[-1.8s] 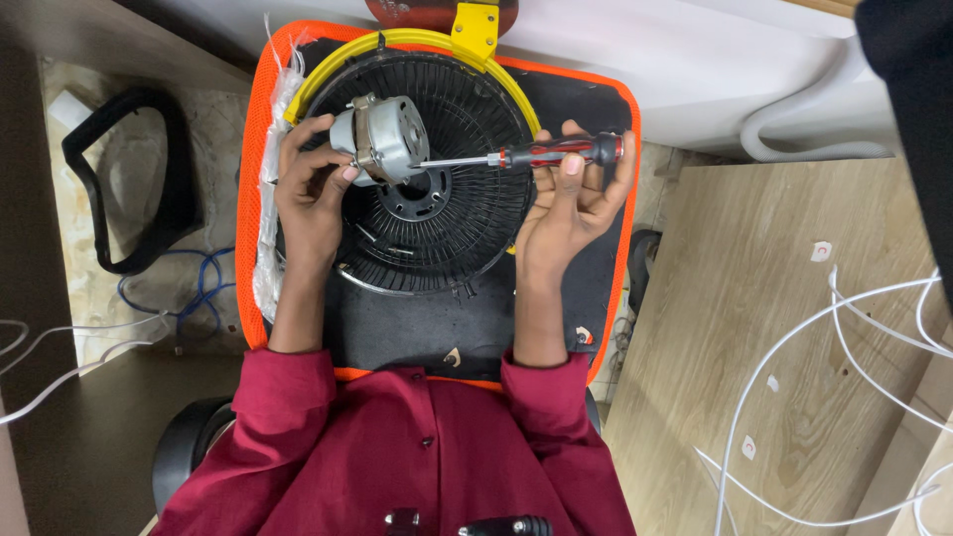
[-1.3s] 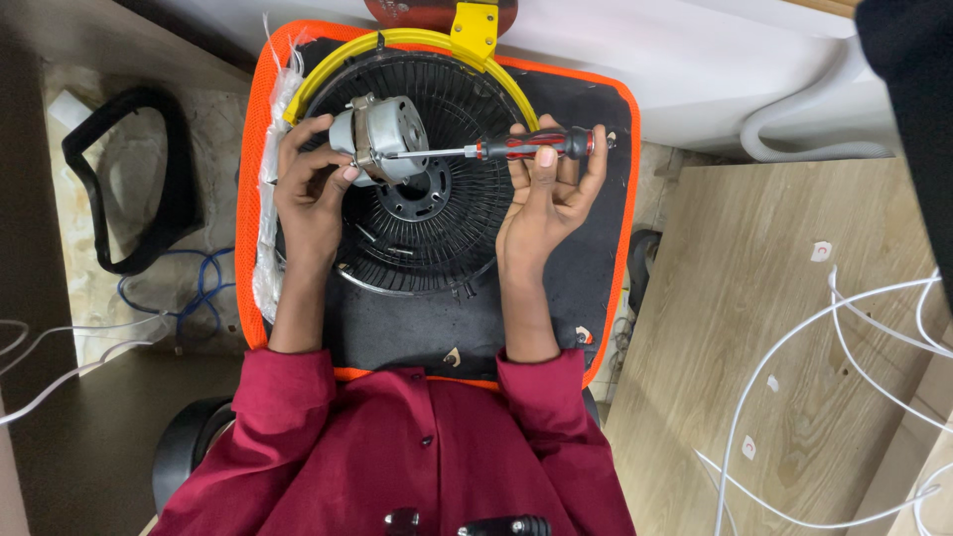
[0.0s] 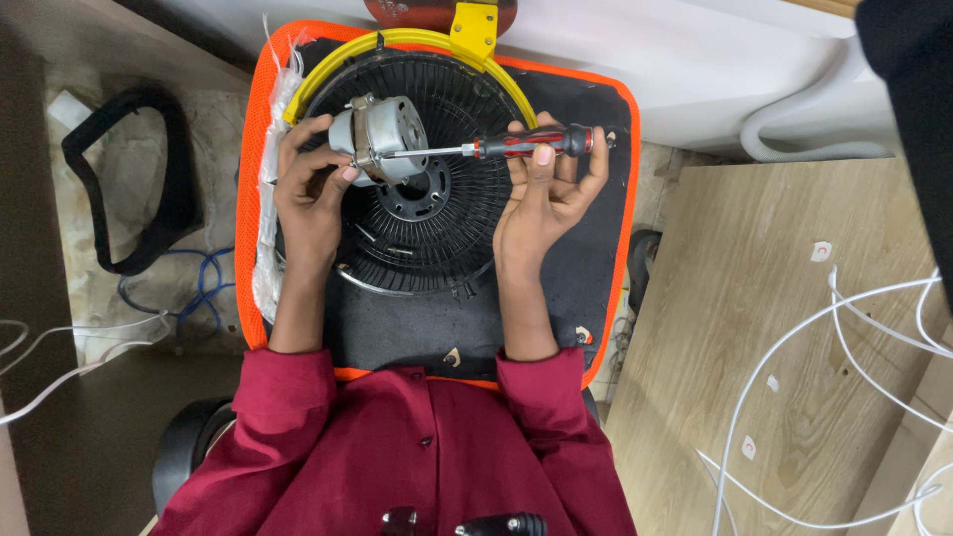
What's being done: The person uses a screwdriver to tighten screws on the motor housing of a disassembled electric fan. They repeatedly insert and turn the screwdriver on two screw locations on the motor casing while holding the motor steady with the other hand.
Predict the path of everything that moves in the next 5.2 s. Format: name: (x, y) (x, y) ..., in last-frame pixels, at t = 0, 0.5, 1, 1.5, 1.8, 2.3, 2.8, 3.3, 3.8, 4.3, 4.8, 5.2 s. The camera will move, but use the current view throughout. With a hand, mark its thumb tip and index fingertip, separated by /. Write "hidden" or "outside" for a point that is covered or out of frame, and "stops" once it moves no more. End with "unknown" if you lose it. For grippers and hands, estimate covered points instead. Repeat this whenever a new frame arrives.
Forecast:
red and black screwdriver: (503, 146) (498, 134) (492, 130) (491, 125) (490, 121) (489, 126) (489, 136) (489, 145) (488, 141) (486, 169) (488, 157) (488, 145)
left hand: (357, 169)/(351, 159) (355, 168)/(349, 158) (351, 165)/(346, 157) (351, 164)/(345, 156) (352, 164)/(346, 156) (353, 166)/(345, 160) (354, 171)/(345, 163) (352, 173)/(345, 165) (352, 172)/(345, 164) (346, 179)/(340, 174) (348, 175)/(344, 171) (350, 174)/(346, 168)
right hand: (541, 151)/(595, 128) (532, 139)/(596, 103) (517, 128)/(591, 93) (518, 138)/(586, 99) (515, 132)/(582, 90) (517, 144)/(590, 101) (524, 145)/(592, 101) (513, 147)/(590, 114) (508, 153)/(587, 109) (504, 181)/(584, 142) (513, 164)/(590, 125) (515, 147)/(589, 118)

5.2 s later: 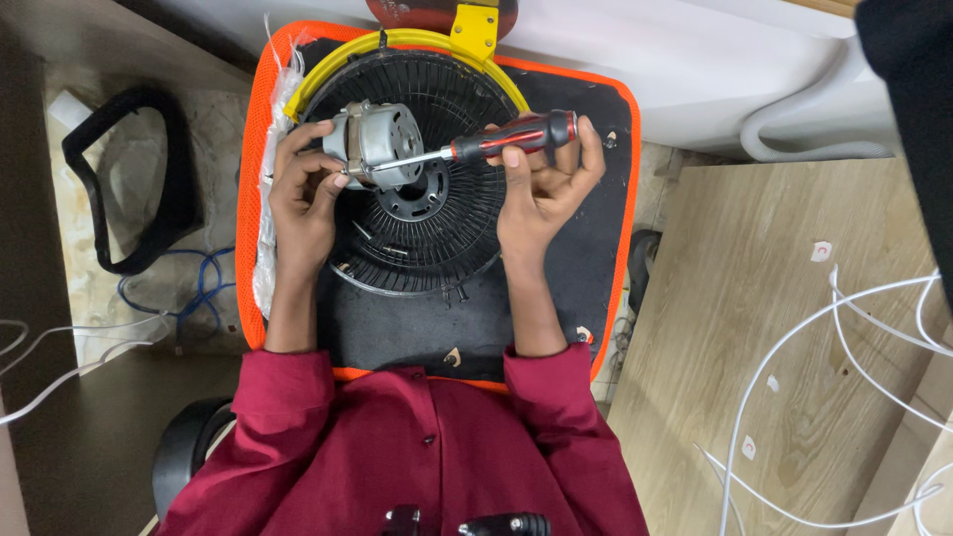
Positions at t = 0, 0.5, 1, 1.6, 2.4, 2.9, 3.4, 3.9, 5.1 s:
silver fan motor: (375, 146) (380, 150) (435, 184) (408, 165) (409, 165) (404, 164) (403, 168) (404, 171) (402, 154)
red and black screwdriver: (484, 144) (494, 145) (490, 181) (534, 148) (519, 138) (498, 149) (502, 144) (491, 170) (517, 154)
left hand: (347, 175)/(343, 169) (351, 181)/(347, 173) (411, 196)/(406, 183) (372, 168)/(368, 163) (370, 167)/(366, 161) (360, 160)/(357, 154) (361, 166)/(358, 158) (365, 165)/(360, 159) (357, 160)/(349, 153)
right hand: (511, 146)/(585, 118) (515, 149)/(590, 112) (508, 169)/(577, 120) (571, 151)/(643, 117) (555, 146)/(627, 110) (519, 157)/(604, 127) (524, 157)/(605, 122) (503, 173)/(585, 144) (544, 167)/(623, 150)

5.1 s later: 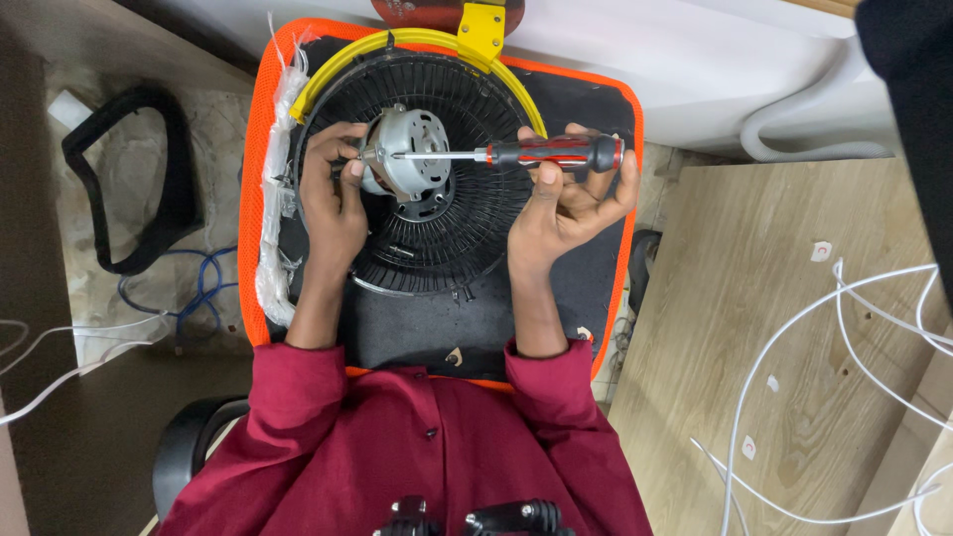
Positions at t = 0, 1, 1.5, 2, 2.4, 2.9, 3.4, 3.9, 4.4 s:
red and black screwdriver: (521, 153) (510, 153) (503, 142) (507, 145) (501, 139) stops
right hand: (548, 167)/(628, 150) (533, 164)/(613, 144) (527, 163)/(607, 133) (540, 157)/(616, 121) (537, 158)/(610, 119) (538, 159)/(607, 118) (525, 162)/(600, 136) (529, 161)/(598, 127) (530, 163)/(605, 123)

